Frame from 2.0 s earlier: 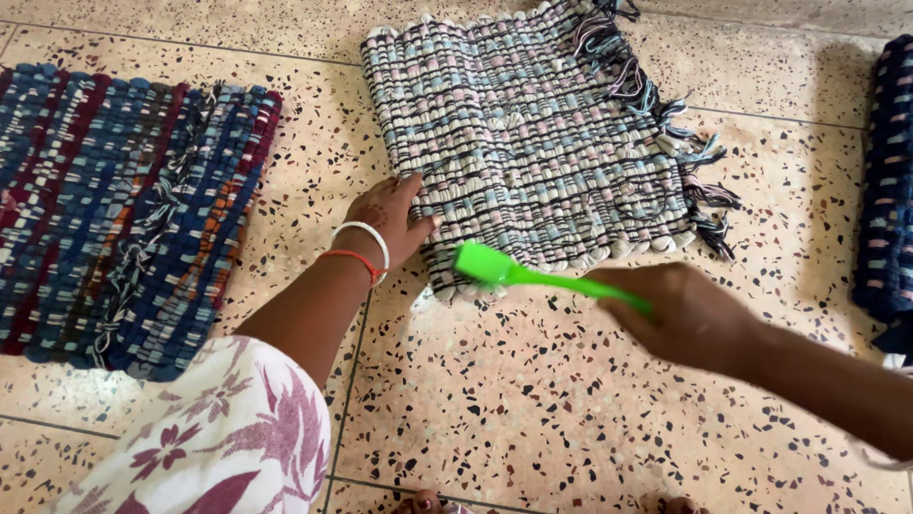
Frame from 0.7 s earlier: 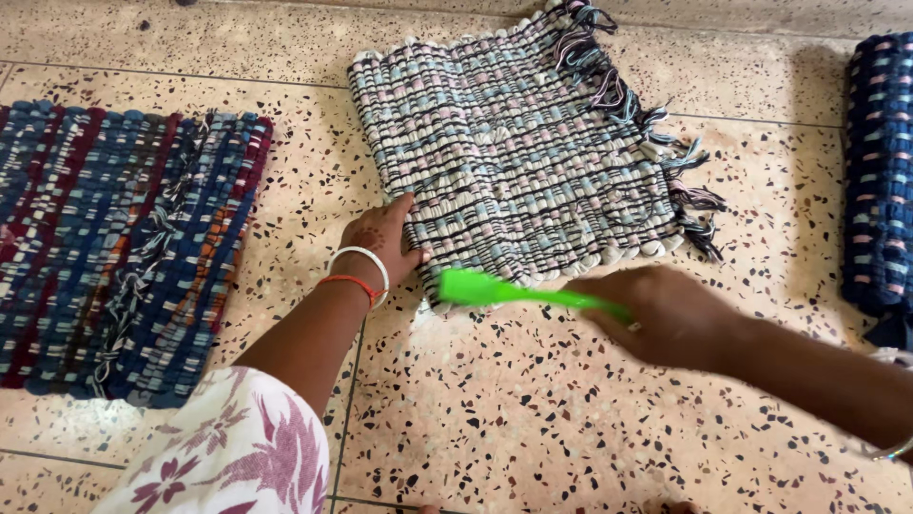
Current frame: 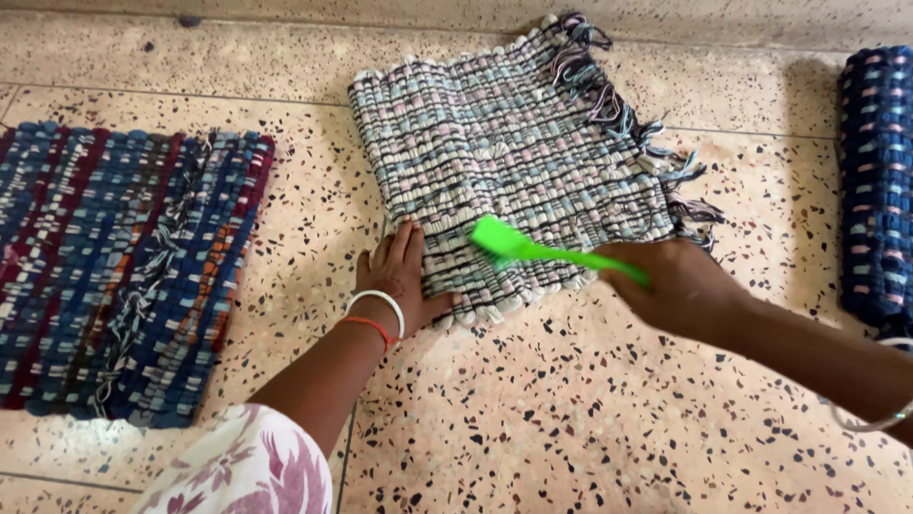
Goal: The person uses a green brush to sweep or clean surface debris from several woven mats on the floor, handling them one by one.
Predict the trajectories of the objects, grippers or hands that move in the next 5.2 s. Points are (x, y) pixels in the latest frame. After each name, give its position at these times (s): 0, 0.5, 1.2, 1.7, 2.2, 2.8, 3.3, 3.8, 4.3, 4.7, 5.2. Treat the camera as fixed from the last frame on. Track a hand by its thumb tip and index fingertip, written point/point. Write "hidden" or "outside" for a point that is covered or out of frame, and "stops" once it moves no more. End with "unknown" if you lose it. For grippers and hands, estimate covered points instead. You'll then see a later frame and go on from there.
green long-handled brush: (578, 258) (517, 257) (490, 213) (498, 194) (542, 151) (525, 161) (445, 170) (550, 145) (498, 146) (421, 148) (471, 108)
left hand: (456, 301)/(413, 225) (461, 306)/(406, 223) (461, 298)/(451, 242) (457, 299)/(451, 244) (457, 290)/(450, 244) (452, 286)/(448, 246) (459, 242)/(456, 207) (456, 241)/(421, 187) (453, 241)/(432, 184) (455, 242)/(430, 185) (458, 233)/(441, 186)
right hand: (599, 273)/(587, 256) (537, 271)/(526, 253) (507, 228)/(500, 216) (514, 216)/(509, 212) (548, 167)/(549, 158) (538, 178)/(537, 177) (460, 192)/(451, 165) (558, 165)/(555, 143) (513, 167)/(508, 147) (438, 163)/(430, 140) (480, 127)/(477, 121)

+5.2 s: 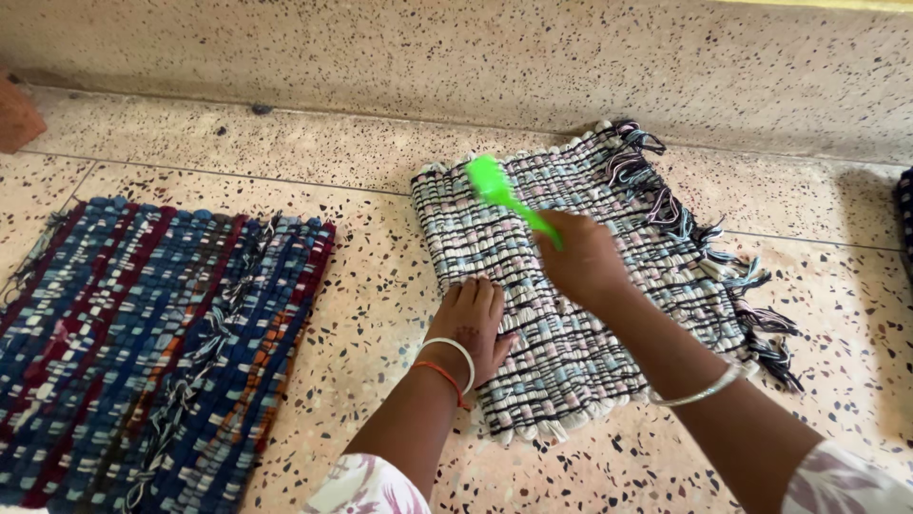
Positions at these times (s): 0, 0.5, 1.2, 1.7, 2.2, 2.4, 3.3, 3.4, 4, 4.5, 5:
green long-handled brush: (531, 217) (549, 187) (562, 173) (543, 165) (546, 190) (635, 203) (654, 256) (663, 254) (677, 261) stops
white and black woven mat with fringe: (575, 283) (575, 283) (575, 283) (575, 283) (575, 283) (575, 283) (575, 283) (575, 283) (575, 283) (575, 283) (561, 297)
left hand: (511, 340)/(494, 289) (508, 311)/(498, 276) (510, 310)/(478, 249) (511, 307)/(479, 250) (508, 307)/(477, 250) (508, 309)/(473, 255) (496, 323)/(458, 272) (496, 322)/(459, 272) (509, 269)/(470, 239) (535, 232)/(473, 226) (501, 240)/(499, 243)
right hand: (540, 236)/(535, 228) (561, 217)/(559, 207) (573, 202)/(569, 201) (552, 195)/(549, 193) (547, 226)/(540, 218) (623, 228)/(622, 218) (623, 294)/(630, 261) (606, 290)/(611, 260) (526, 364)/(562, 315) (527, 378)/(562, 346) (521, 385)/(552, 349)

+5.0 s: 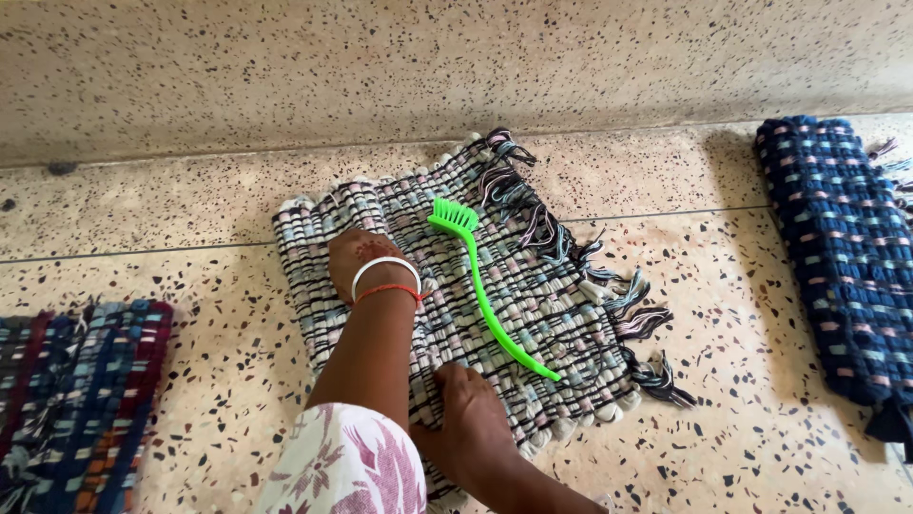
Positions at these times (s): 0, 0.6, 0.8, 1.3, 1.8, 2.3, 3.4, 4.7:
green long-handled brush: (481, 296) (481, 296) (481, 296) (481, 296) (481, 296) (476, 325) (355, 438) outside
white and black woven mat with fringe: (449, 314) (466, 320) (450, 317) (415, 341) (411, 352) stops
left hand: (384, 259)/(381, 263) (369, 250)/(340, 263) (350, 229)/(330, 236) (366, 288)/(320, 251) (374, 301)/(328, 259) (392, 352)/(348, 297) (402, 445)/(376, 373) (403, 445)/(377, 372)
right hand: (409, 433)/(441, 381) (452, 464)/(446, 391) (446, 445)/(419, 382) (362, 500)/(360, 408) (407, 413)/(395, 394) (495, 349)/(476, 304) (395, 342)/(384, 309) (405, 380)/(389, 361)

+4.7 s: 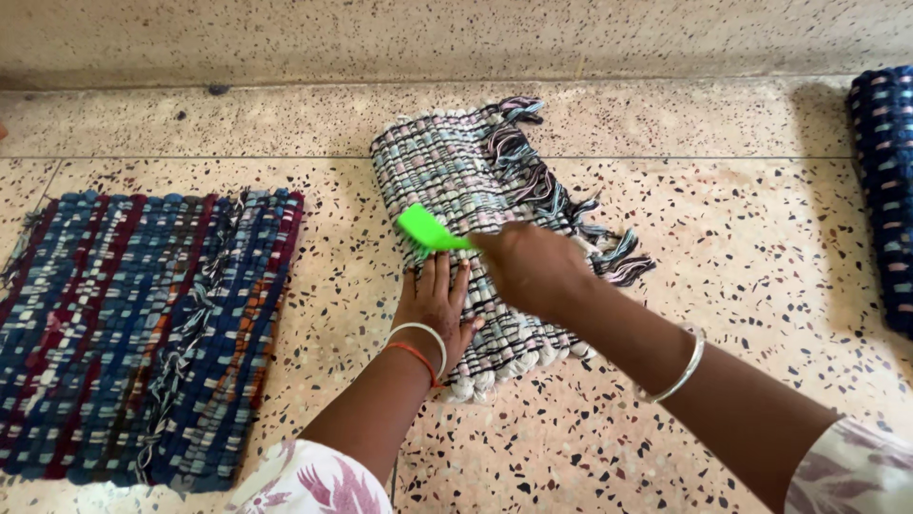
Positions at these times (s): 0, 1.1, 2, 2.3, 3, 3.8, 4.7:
green long-handled brush: (478, 243) (494, 146) (473, 194) (519, 174) (475, 134) (501, 147) (450, 150)
left hand: (479, 318)/(462, 260) (487, 299)/(460, 235) (485, 300)/(453, 240) (484, 298)/(453, 240) (487, 298)/(456, 239) (493, 270)/(454, 233) (493, 271)/(456, 234)
right hand: (494, 250)/(478, 241) (516, 169)/(506, 167) (506, 215)/(492, 208) (544, 196)/(530, 186) (503, 153)/(513, 149) (477, 164)/(464, 148) (455, 169)/(441, 164)

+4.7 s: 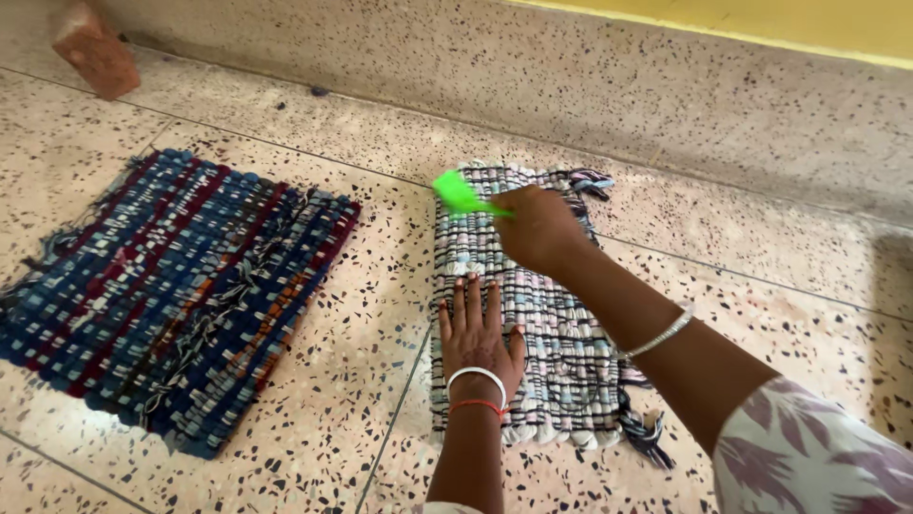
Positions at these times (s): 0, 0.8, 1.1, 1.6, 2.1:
green long-handled brush: (502, 213) (510, 202) (474, 218) (572, 188) (553, 187)
right hand: (504, 222)/(493, 213) (505, 208)/(506, 189) (471, 229)/(466, 209) (575, 198)/(568, 181) (562, 200)/(550, 191)

